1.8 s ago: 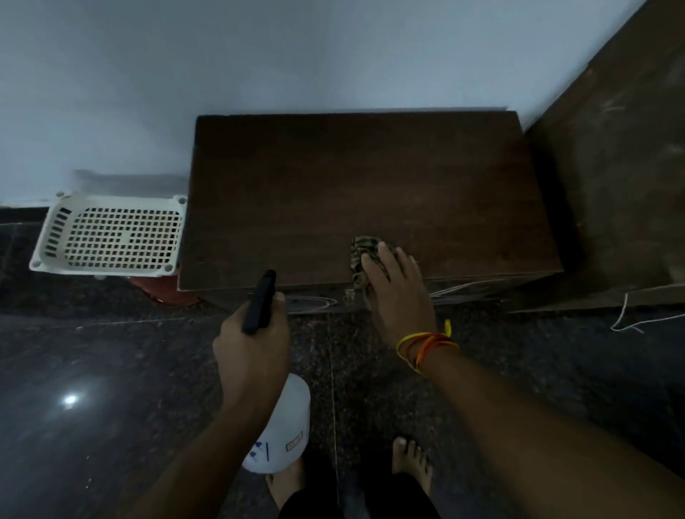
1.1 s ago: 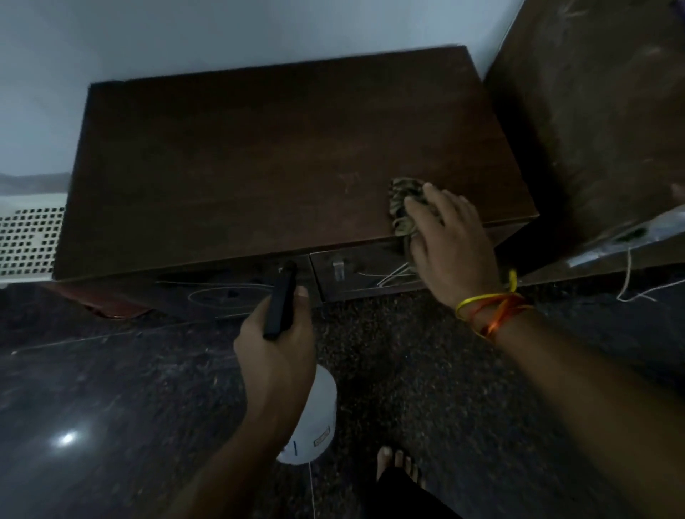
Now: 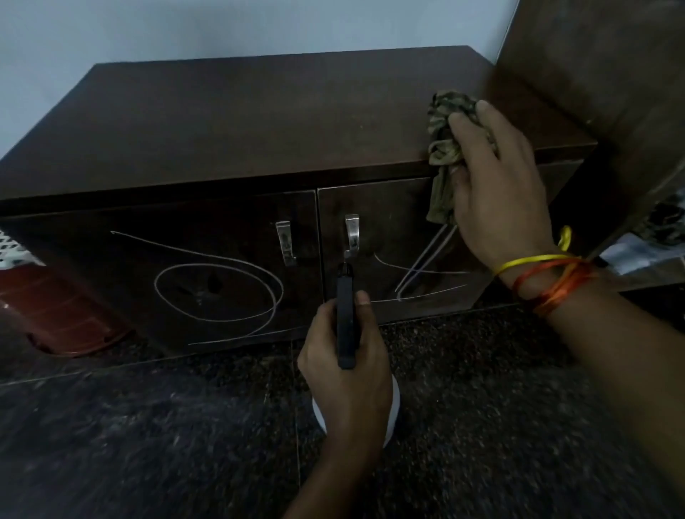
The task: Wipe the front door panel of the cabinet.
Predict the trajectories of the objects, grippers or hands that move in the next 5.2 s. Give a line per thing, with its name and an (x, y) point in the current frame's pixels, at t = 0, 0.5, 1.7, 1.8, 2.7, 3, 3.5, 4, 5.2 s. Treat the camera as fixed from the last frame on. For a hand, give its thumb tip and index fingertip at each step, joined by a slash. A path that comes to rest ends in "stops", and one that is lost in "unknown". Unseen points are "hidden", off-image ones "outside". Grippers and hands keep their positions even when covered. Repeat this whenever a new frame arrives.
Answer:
white spray bottle with black nozzle: (350, 360) (396, 408) (341, 392) (337, 386) (327, 427) (344, 420) (306, 415) (197, 409) (205, 485)
green checked cloth: (451, 144) (499, 221) (443, 310) (442, 316) (445, 353) (457, 345) (430, 318) (341, 326) (326, 353)
left hand: (364, 299)/(373, 318) (426, 356)/(420, 379) (356, 339)/(359, 358) (352, 334)/(358, 352) (365, 389)/(358, 392) (393, 386)/(385, 377) (336, 368)/(330, 384) (214, 344)/(222, 374) (241, 419)/(234, 452)
right hand: (467, 166)/(464, 115) (514, 245)/(515, 199) (447, 298)/(452, 278) (452, 310)/(461, 289) (454, 339)/(464, 322) (466, 335)/(478, 320) (438, 315)/(448, 296) (347, 323)/(356, 304) (331, 341)/(340, 324)

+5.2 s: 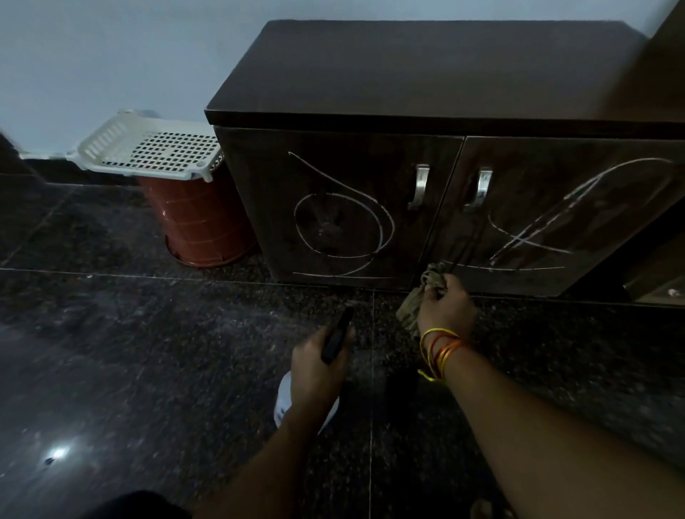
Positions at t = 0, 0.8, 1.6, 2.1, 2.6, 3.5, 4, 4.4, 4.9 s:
white spray bottle with black nozzle: (319, 369) (375, 316) (413, 304) (412, 304) (416, 289) (436, 254) (430, 253) (432, 265) (457, 294)
green checked cloth: (424, 295) (516, 203) (493, 160) (486, 154) (527, 157) (585, 173) (562, 183) (577, 184) (580, 196)
left hand: (350, 329)/(344, 351) (394, 272)/(395, 286) (432, 258)/(430, 273) (433, 259)/(430, 274) (435, 245)/(428, 250) (454, 213)/(461, 213) (443, 216)/(454, 214) (447, 228)/(451, 233) (475, 244)/(474, 255)
right hand: (432, 285)/(440, 274) (536, 195)/(565, 194) (494, 175)/(493, 154) (490, 176)/(481, 156) (530, 189)/(531, 150) (588, 205)/(601, 156) (567, 203)/(585, 162) (574, 197)/(599, 174) (583, 209)/(605, 185)

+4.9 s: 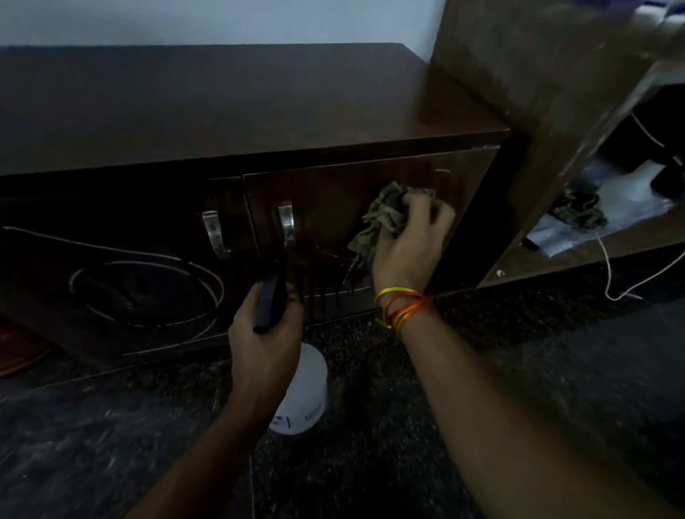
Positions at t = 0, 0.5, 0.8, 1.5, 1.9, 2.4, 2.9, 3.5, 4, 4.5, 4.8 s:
white spray bottle with black nozzle: (281, 353) (289, 348) (293, 346) (303, 355) (294, 340) (281, 343) (262, 345) (239, 346) (214, 354) (199, 353) (196, 353)
green checked cloth: (387, 214) (412, 191) (457, 186) (416, 268) (416, 230) (381, 223) (356, 230) (303, 261) (277, 273) (246, 251) (255, 273)
left hand: (291, 290)/(294, 301) (298, 292)/(301, 305) (304, 289)/(310, 301) (309, 303)/(316, 313) (299, 297)/(305, 303) (288, 298)/(294, 302) (268, 299)/(272, 306) (246, 301)/(250, 301) (220, 302)/(222, 301) (204, 306)/(206, 304) (200, 306)/(204, 305)
right hand: (393, 226)/(404, 200) (404, 207)/(421, 182) (460, 196)/(472, 177) (418, 266)/(442, 261) (399, 255)/(435, 228) (364, 270)/(379, 219) (342, 279)/(354, 228) (286, 298)/(288, 262) (262, 285)/(276, 258) (252, 266)/(259, 227) (278, 282)/(273, 250)

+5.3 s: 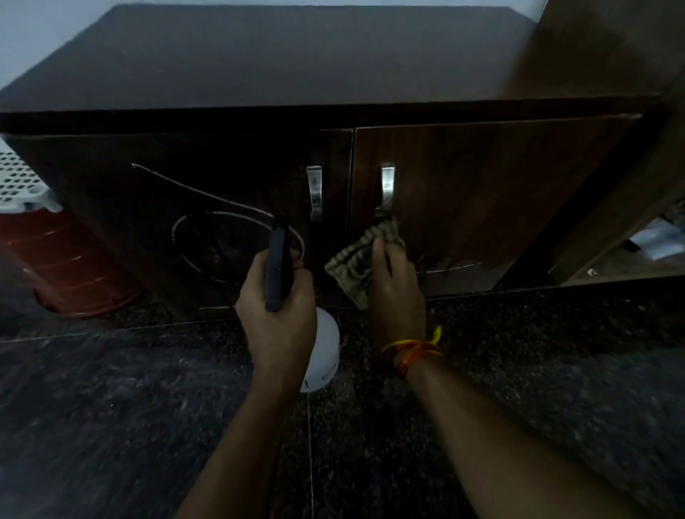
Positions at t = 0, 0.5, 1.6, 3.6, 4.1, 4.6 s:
white spray bottle with black nozzle: (292, 309) (307, 308) (321, 298) (299, 310) (313, 311) (313, 306)
green checked cloth: (362, 260) (391, 230) (368, 235) (354, 297) (373, 299) (392, 301)
left hand: (297, 261)/(306, 264) (314, 262)/(319, 266) (329, 249)/(337, 250) (306, 267)/(308, 258) (320, 270)/(321, 261) (319, 260)/(325, 263)
right hand: (383, 276)/(380, 240) (404, 247)/(396, 215) (378, 247)/(392, 223) (363, 301)/(359, 294) unknown

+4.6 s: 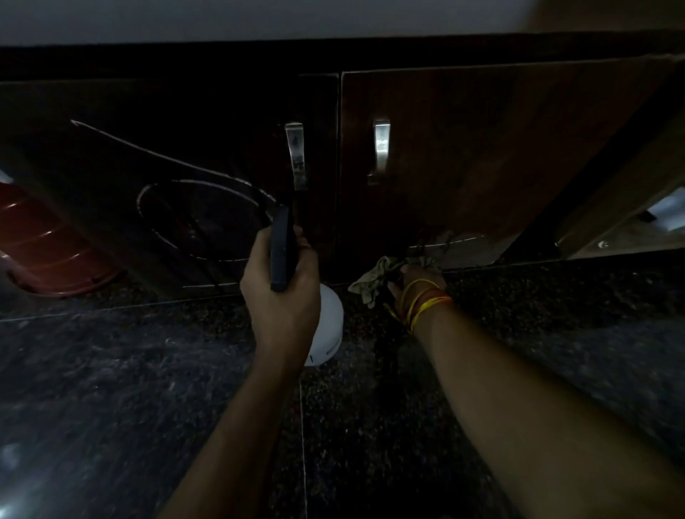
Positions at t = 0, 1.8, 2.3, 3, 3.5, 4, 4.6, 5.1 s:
white spray bottle with black nozzle: (296, 287) (376, 284) (377, 281) (377, 274) (375, 274) (343, 279) (308, 283) (271, 285)
green checked cloth: (387, 277) (467, 238) (459, 257) (510, 247) (491, 255) (422, 273) (443, 132) (380, 69)
left hand: (303, 235)/(309, 238) (383, 235)/(396, 239) (384, 234)/(395, 243) (387, 231)/(396, 236) (386, 229)/(394, 229) (352, 234)/(361, 234) (315, 235)/(322, 236) (274, 231)/(281, 231)
right hand: (408, 275)/(408, 274) (483, 230)/(500, 226) (479, 247)/(496, 246) (518, 239)/(537, 230) (517, 241)/(517, 234) (439, 259)/(448, 256) (417, 147)/(444, 120) (374, 125)/(368, 73)

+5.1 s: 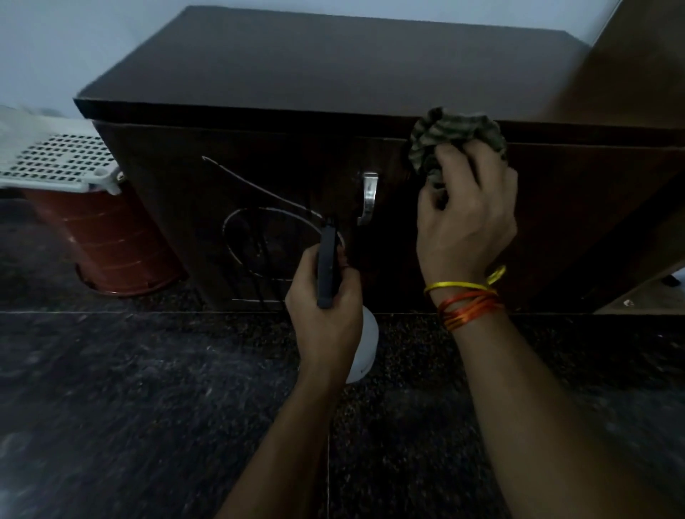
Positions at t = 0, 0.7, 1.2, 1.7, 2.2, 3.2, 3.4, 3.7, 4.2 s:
white spray bottle with black nozzle: (339, 304) (314, 278) (262, 294) (248, 300) (252, 302) (263, 298) (262, 301) (271, 299) (286, 301)
green checked cloth: (452, 141) (370, 141) (370, 158) (339, 243) (333, 248) (323, 216) (338, 251) (373, 228) (369, 239)
left hand: (348, 259)/(353, 260) (327, 228)/(331, 231) (272, 245)/(279, 249) (261, 249)/(266, 248) (263, 255)/(269, 261) (273, 253)/(279, 256) (272, 256)/(278, 262) (285, 252)/(294, 249) (302, 253)/(307, 252)
right hand: (440, 182)/(441, 143) (365, 167)/(358, 152) (348, 174)/(340, 172) (325, 272)/(317, 256) (344, 278)/(336, 247) (323, 216)/(345, 189) (337, 260)/(350, 237) (380, 230)/(388, 202) (374, 245)/(381, 219)

